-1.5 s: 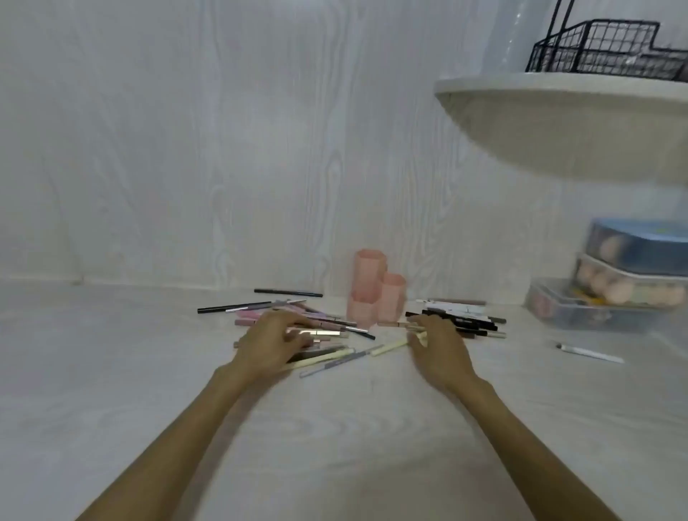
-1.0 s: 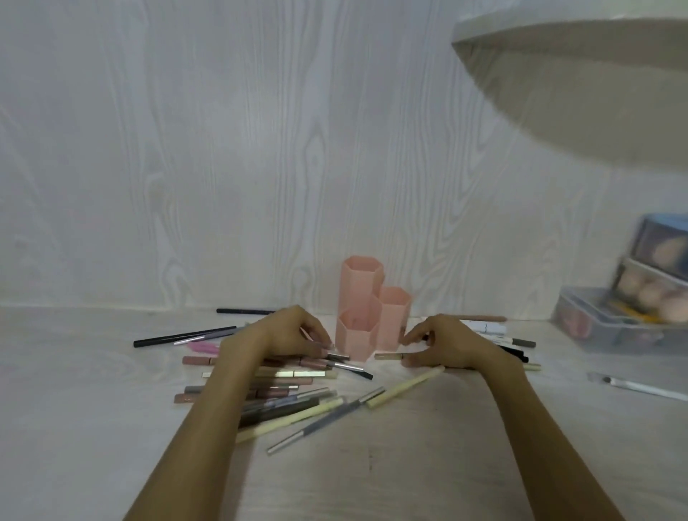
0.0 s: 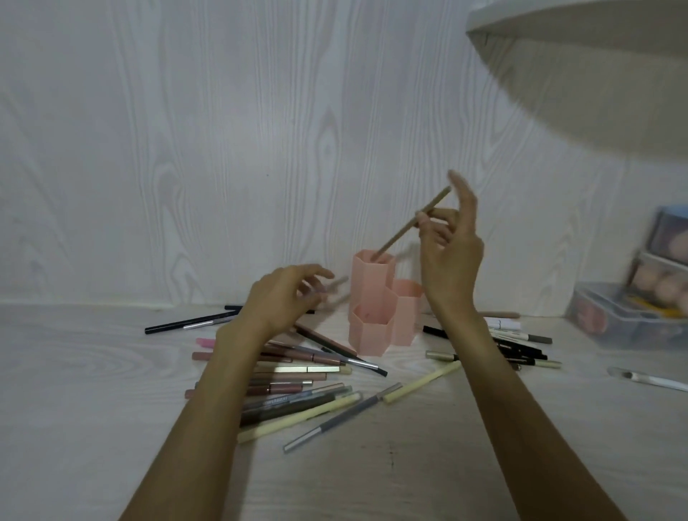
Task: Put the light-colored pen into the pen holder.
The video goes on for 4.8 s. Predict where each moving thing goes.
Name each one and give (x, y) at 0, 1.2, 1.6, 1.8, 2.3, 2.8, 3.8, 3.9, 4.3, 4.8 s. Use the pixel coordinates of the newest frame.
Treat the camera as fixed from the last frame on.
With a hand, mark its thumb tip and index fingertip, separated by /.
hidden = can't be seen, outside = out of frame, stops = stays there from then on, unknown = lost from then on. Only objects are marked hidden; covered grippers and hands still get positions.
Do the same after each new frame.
tan slim pen: (411, 223) (392, 248) stops
taupe slim pen: (317, 286) (329, 217) (361, 244) (354, 246) stops
pale yellow pen: (423, 381) (414, 384) (424, 365) (500, 213) (429, 257) (413, 275) stops
pale yellow pen with clear cap: (301, 417) (301, 417) (301, 417) (301, 417) (301, 417) (311, 414) (403, 272) (405, 275) (412, 285) (412, 285)
gray pen with silver ends: (342, 418) (342, 418) (342, 418) (342, 418) (342, 418) (342, 418) (342, 418) (342, 418) (371, 441) (353, 403)
dark brown pen with silver cap: (451, 358) (451, 358) (451, 358) (451, 358) (451, 358) (451, 358) (435, 356) (433, 355) (431, 355) (454, 295)
left hand: (327, 293)/(334, 279) (324, 199)/(292, 179) (366, 247)/(360, 232) (351, 249)/(342, 234) (358, 372)/(360, 365) (359, 407)/(353, 395) (406, 251)/(402, 241) (410, 276)/(409, 262) (421, 420)/(381, 399) (360, 393)/(358, 380)
right hand: (424, 213)/(454, 172) (415, 392)/(403, 377) (431, 372)/(422, 364) (506, 212)/(516, 181) (430, 254)/(452, 216) (434, 294)/(430, 276) (401, 343)/(404, 345) (401, 343)/(404, 345) (402, 347)/(403, 347) (474, 264)/(471, 256)

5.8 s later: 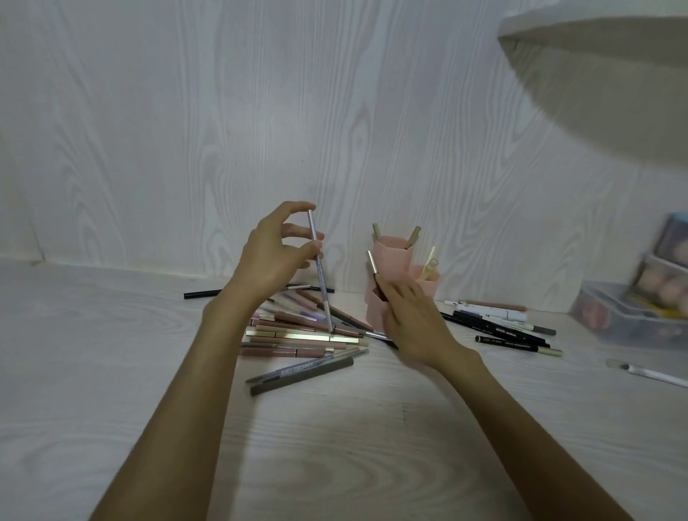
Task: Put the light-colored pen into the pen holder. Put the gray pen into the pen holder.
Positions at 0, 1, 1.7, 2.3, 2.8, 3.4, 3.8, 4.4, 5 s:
gray pen with silver ends: (319, 269) (396, 237) (395, 238) (395, 238) (395, 238) (395, 238) (395, 238) (395, 238) hidden
slim gray pen with silver tip: hidden (364, 326) (362, 310) (410, 201) hidden hidden hidden hidden hidden
slim gray pen: (301, 366) (301, 366) (301, 366) (301, 366) (301, 366) (367, 356) (377, 355) (318, 264) (414, 231)
slim blue-gray pen with silver end: (312, 365) (312, 365) (312, 365) (312, 365) (312, 365) (421, 371) (438, 368) (434, 326) (441, 326)
left hand: (319, 240)/(316, 203) (390, 229)/(388, 219) (321, 373)/(306, 354) (315, 346)/(314, 340) (323, 355)/(333, 343) (317, 353)/(322, 351) (321, 359)/(320, 363) (282, 201)/(271, 203) (409, 231)/(401, 233)
right hand: (386, 306)/(375, 271) (390, 334)/(387, 330) (403, 306)/(398, 303) (445, 156)/(449, 155) (400, 240)/(397, 237) (399, 368)/(405, 358) (407, 359)/(405, 353) (438, 328)/(433, 321) (433, 332)/(430, 325)

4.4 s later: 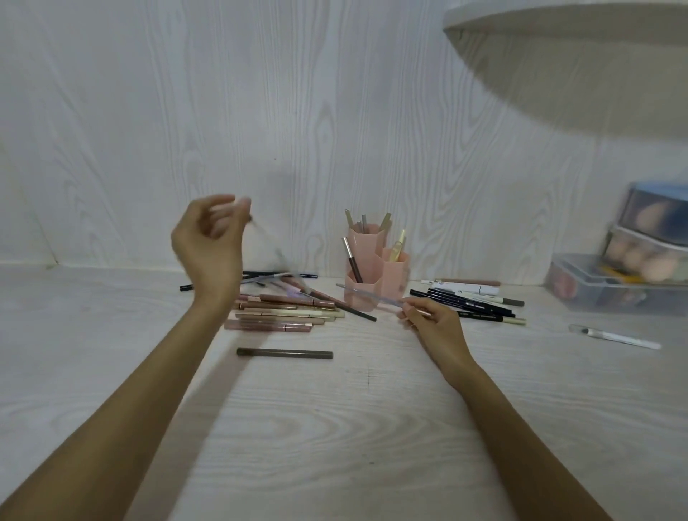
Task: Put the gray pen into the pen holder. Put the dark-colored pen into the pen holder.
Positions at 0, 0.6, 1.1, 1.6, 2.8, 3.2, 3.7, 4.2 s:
slim gray pen: (277, 252) (379, 217) (355, 221) (355, 221) hidden hidden hidden hidden
slim blue-gray pen with silver end: (382, 300) (389, 302) (380, 302) (413, 192) (361, 221) (361, 221) hidden hidden
dark olive pen: (285, 353) (285, 353) (285, 353) (285, 353) (310, 336) (328, 322) (381, 217) (389, 249)
black pen with gold cap: (489, 317) (489, 317) (489, 317) (489, 317) (460, 321) (419, 330) stops
left hand: (246, 200)/(237, 202) (376, 218)/(370, 220) (286, 381)/(286, 346) (313, 339)/(316, 316) (302, 337)/(299, 333) (318, 316)/(308, 308) (388, 199)/(376, 186) (343, 279)/(339, 280)
right hand: (404, 305)/(400, 298) (400, 308)/(396, 302) (405, 307)/(396, 299) (450, 177)/(469, 163) (451, 323)/(450, 314) (413, 322)/(409, 322) (422, 323)/(424, 320) (425, 325)/(431, 317)

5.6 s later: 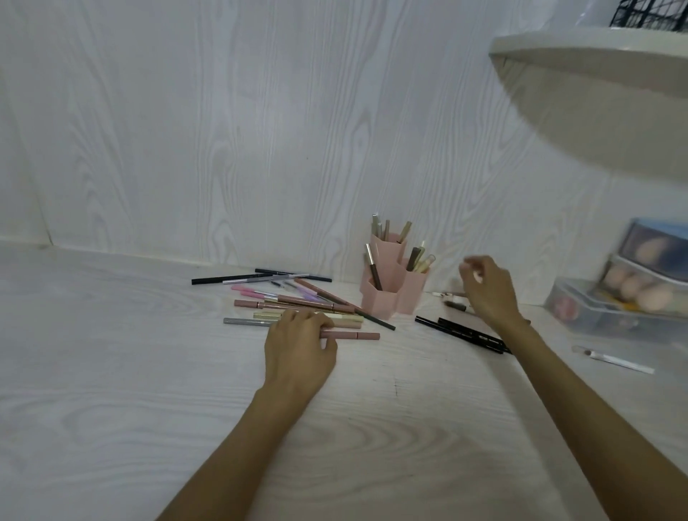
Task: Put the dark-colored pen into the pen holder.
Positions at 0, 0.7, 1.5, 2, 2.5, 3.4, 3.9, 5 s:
dusty rose pen: (342, 335) (357, 255) (406, 232) hidden hidden hidden hidden hidden
black pen: (473, 332) (451, 329) (451, 330) (466, 305) (475, 214) (431, 258) stops
gray pen with clear cap: (256, 322) (256, 322) (256, 322) (272, 346) (309, 343) (317, 343) (366, 252) (375, 272)
black pen with white lettering: (462, 334) (462, 334) (462, 334) (462, 334) (462, 334) (426, 331) (429, 332) (402, 341)
long black pen: hidden hidden hidden (467, 334) (467, 334) (416, 325) (423, 325) (390, 334)
left hand: (328, 329)/(332, 317) (353, 257)/(345, 247) (405, 212)/(404, 206) (332, 333)/(320, 336) (348, 329)/(350, 322) (321, 339)/(321, 332) (379, 249)/(370, 245) (368, 333)/(371, 318)
right hand: (460, 263)/(462, 261) (445, 332)/(447, 331) (442, 332)/(446, 332) (471, 310)/(473, 307) (471, 213)/(477, 211) (414, 328)/(409, 320) (415, 326)/(413, 318) (395, 332)/(383, 328)

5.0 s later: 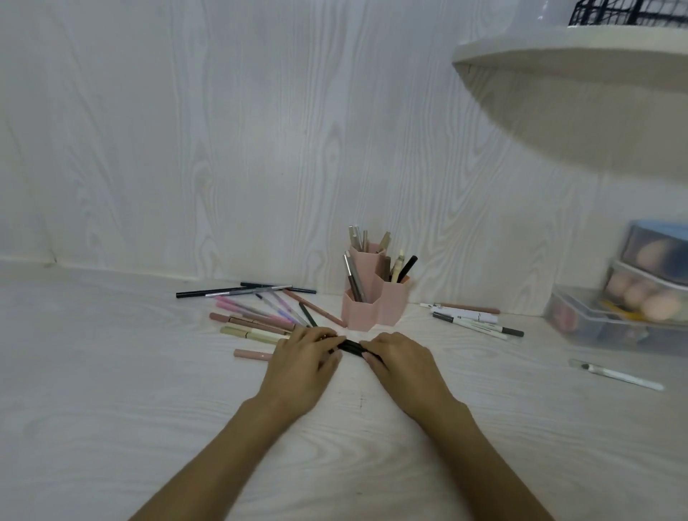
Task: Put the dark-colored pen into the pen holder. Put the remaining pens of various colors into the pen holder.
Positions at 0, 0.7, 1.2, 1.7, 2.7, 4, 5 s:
black pen with white lettering: (371, 353) (413, 198) (395, 261) stops
long black pen: (355, 346) (360, 353) (369, 357) (353, 315) (377, 227) hidden (374, 247)
light pink pen: (269, 357) (269, 357) (269, 357) (269, 357) (336, 356) (366, 265) (343, 277)
cream pen with gold trim: (261, 336) (261, 336) (261, 336) (261, 336) (261, 336) (261, 336) (327, 348)
left hand: (340, 346)/(346, 330) (334, 338)/(340, 325) (338, 343)/(342, 329) (316, 301)/(319, 298) (383, 201)/(378, 197) (288, 338)/(299, 325) (294, 345)/(294, 343)
right hand: (366, 344)/(357, 340) (422, 191)/(444, 146) (404, 244)/(406, 239) (390, 302)/(377, 306) (345, 359)/(344, 352) (366, 247)/(370, 258) (354, 351)/(356, 347)

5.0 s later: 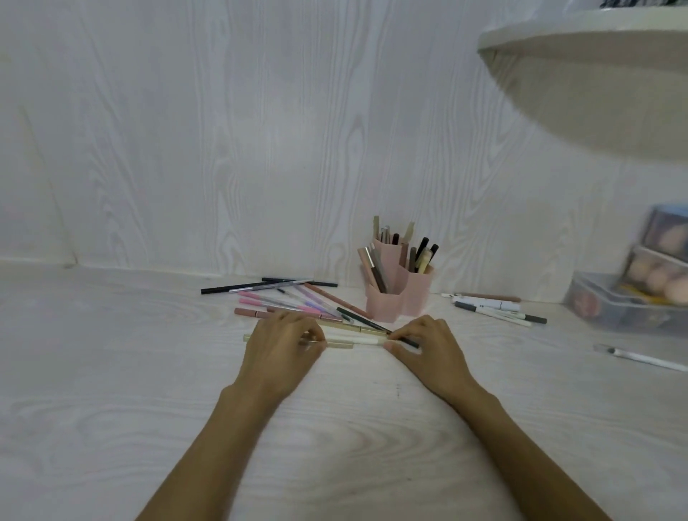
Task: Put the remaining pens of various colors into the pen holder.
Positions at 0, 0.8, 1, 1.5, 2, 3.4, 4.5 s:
beige slim pen: (299, 342) (407, 176) (403, 217) (407, 232) stops
cream pen with gold trim: (355, 339) (361, 328) (367, 329) (371, 321) (455, 220) (426, 259) (426, 259)
rose-brown pen with silver band: (269, 316) (273, 316) (274, 316) (276, 315) (301, 324) (334, 273) (373, 273)
gold pen: (349, 328) (349, 328) (349, 328) (349, 328) (349, 328) (369, 329) (385, 321)
left hand: (326, 337)/(325, 335) (408, 164)/(406, 126) (400, 210)/(406, 190) (295, 320)/(303, 304) (324, 324)/(337, 312) (341, 268)/(336, 246) (287, 322)/(286, 307)
right hand: (384, 341)/(384, 337) (401, 330)/(401, 331) (401, 330)/(402, 329) (406, 315)/(406, 314) (483, 185)/(504, 172) (398, 332)/(397, 330) (406, 319)/(405, 315)

